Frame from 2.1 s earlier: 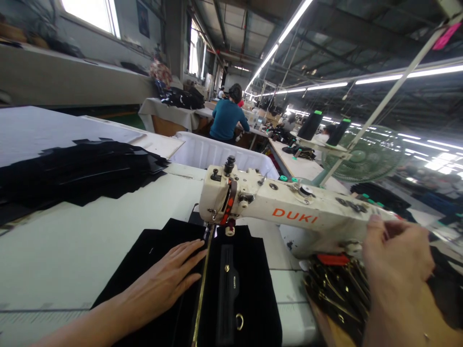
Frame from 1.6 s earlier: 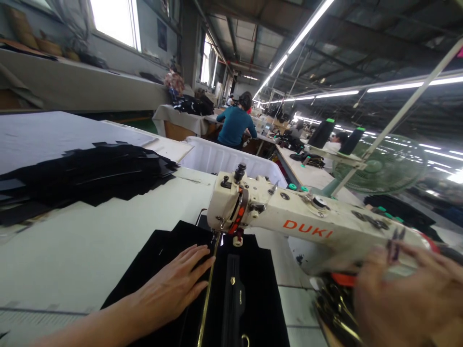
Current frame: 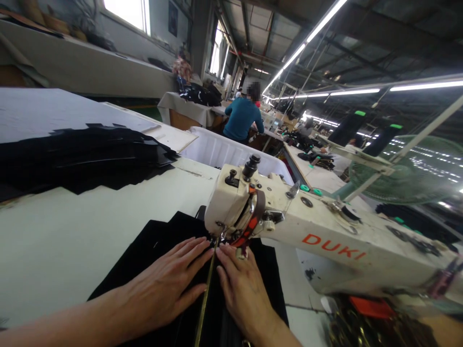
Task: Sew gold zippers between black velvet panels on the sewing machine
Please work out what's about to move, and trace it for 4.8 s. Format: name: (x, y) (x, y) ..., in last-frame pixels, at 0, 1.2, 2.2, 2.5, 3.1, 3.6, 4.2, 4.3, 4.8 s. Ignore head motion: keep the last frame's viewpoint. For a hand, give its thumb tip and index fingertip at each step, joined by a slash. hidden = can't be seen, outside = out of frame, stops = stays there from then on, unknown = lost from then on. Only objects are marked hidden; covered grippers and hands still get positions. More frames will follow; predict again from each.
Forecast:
black velvet panels with gold zipper: (207, 287) (204, 298) (203, 298) (201, 315) (202, 322) (203, 323) (201, 317) stops
left hand: (201, 283)/(217, 252) (204, 284)/(216, 253) (204, 282)/(216, 251) (203, 285)/(216, 255) outside/(191, 341) outside outside outside outside
right hand: (224, 265)/(214, 250) (228, 248)/(227, 250) (228, 274)/(221, 266) (218, 326)/(214, 301) outside outside outside outside outside

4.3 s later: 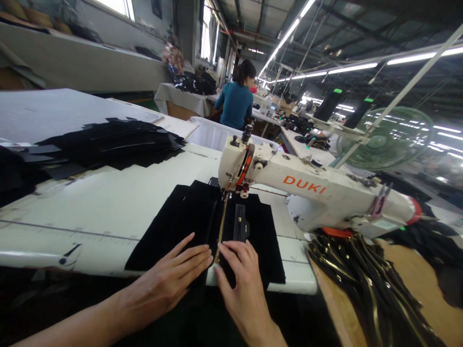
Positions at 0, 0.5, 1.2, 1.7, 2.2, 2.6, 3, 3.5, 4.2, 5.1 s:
black velvet panels with gold zipper: (221, 231) (220, 231) (220, 229) (220, 230) (222, 217) (224, 207) (222, 200) (221, 200) stops
left hand: (185, 270)/(219, 259) (184, 268)/(212, 256) (184, 269)/(214, 263) (175, 272)/(219, 262) (194, 248)/(220, 241) (191, 229)/(224, 223) (201, 214)/(226, 210) (201, 213)/(225, 210) (212, 213)/(224, 210) (218, 207)/(217, 207)
right hand: (223, 266)/(217, 247) (219, 259)/(213, 255) (220, 261)/(217, 246) (220, 254)/(212, 254) (223, 236)/(216, 239) (225, 222)/(218, 222) (227, 212)/(219, 208) (227, 211)/(228, 202) (232, 209)/(225, 203) (225, 209)/(223, 209)

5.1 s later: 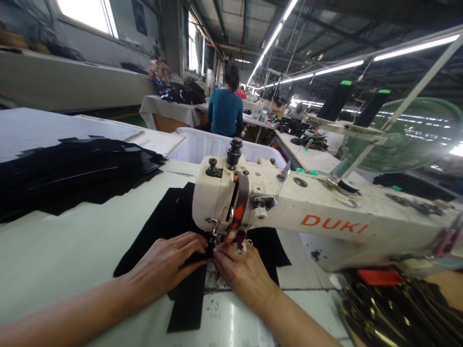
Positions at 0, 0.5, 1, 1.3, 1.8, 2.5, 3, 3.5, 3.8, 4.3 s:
left hand: (205, 258)/(204, 256) (205, 257)/(210, 250) (207, 257)/(208, 246) (208, 258)/(205, 244) (206, 257)/(213, 253) (199, 259)/(212, 258) (205, 260)/(215, 260) (207, 248)/(215, 252) (207, 248)/(211, 253) (204, 248)/(216, 250)
right hand: (217, 257)/(214, 257) (216, 260)/(211, 256) (214, 256)/(210, 251) (215, 258)/(213, 254) (214, 260)/(214, 261) (219, 259)/(218, 257) (219, 259)/(214, 258) (222, 250)/(213, 245) (220, 252)/(215, 251) (221, 254)/(214, 249)

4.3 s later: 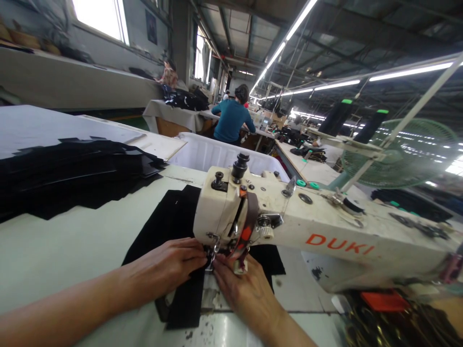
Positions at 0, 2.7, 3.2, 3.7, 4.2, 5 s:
black velvet panels with gold zipper: (205, 251) outside outside outside outside outside
left hand: (202, 263)/(213, 265) outside outside outside outside outside
right hand: (218, 269)/(212, 264) outside outside unknown

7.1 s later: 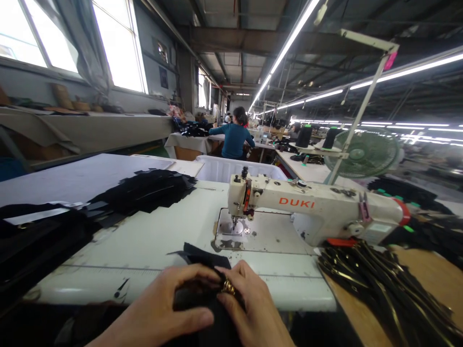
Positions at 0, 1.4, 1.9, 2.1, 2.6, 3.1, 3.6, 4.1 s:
black velvet panels with gold zipper: (206, 304) (202, 314) (204, 312) (205, 315) (208, 329) (201, 342) outside (195, 342)
right hand: (223, 295)/(211, 270) (214, 322)/(212, 309) (219, 308)/(218, 302) (219, 309)/(218, 305) (214, 320)/(217, 303) (212, 324)/(215, 319) (206, 333)/(209, 322) (206, 321)/(208, 308)

